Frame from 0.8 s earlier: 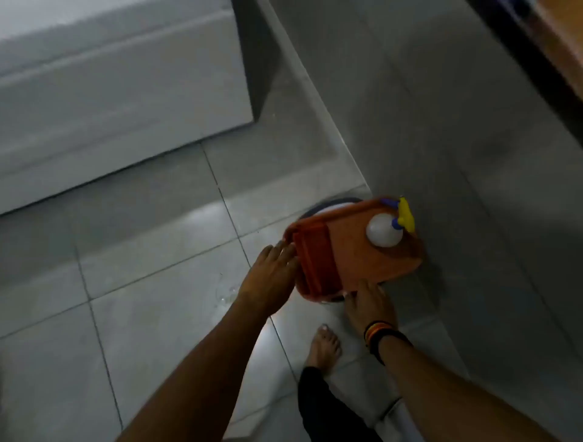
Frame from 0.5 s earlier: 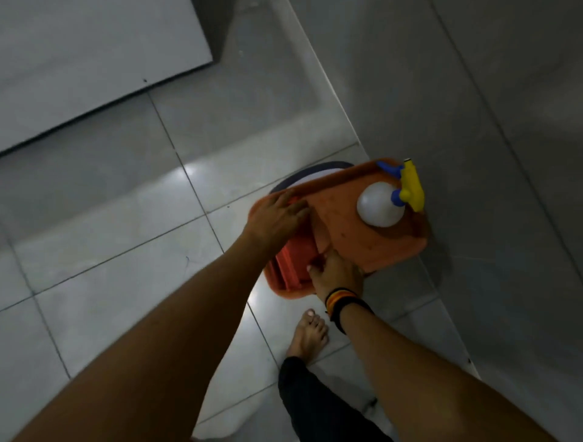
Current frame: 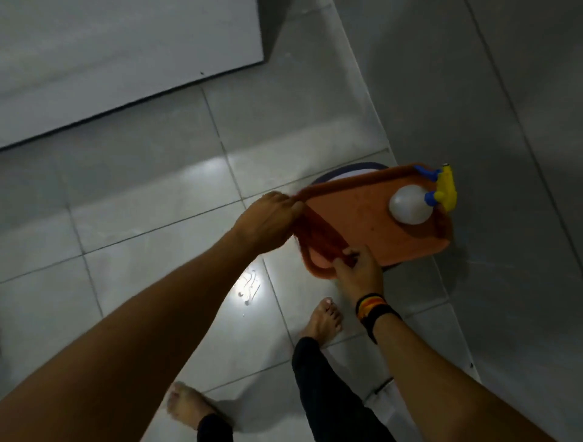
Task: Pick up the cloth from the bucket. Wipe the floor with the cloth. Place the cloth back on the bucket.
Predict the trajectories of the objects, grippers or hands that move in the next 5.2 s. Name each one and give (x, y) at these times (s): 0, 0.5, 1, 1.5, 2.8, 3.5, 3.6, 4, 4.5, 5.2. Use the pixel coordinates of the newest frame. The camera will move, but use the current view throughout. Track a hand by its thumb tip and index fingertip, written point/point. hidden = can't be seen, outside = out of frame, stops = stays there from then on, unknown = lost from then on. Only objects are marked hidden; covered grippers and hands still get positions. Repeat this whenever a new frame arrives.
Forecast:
red folded cloth: (321, 237) (229, 357) (255, 318) (229, 320) (247, 271) (225, 234) (199, 230) (229, 296) (225, 266) (230, 321)
left hand: (294, 221)/(297, 213) (212, 371)/(213, 365) (236, 335)/(197, 320) (232, 343)/(191, 325) (223, 310)/(178, 293) (223, 310)/(178, 293) (223, 309)/(178, 293) (212, 340)/(168, 325) (210, 347)/(164, 326) (229, 340)/(208, 318)
right hand: (336, 263)/(341, 257) (251, 326)/(266, 316) (250, 322)/(264, 301) (232, 334)/(225, 315) (243, 280)/(242, 260) (215, 242)/(223, 223) (187, 241)/(192, 221) (224, 306)/(227, 285) (215, 273)/(223, 254) (244, 309)/(248, 306)

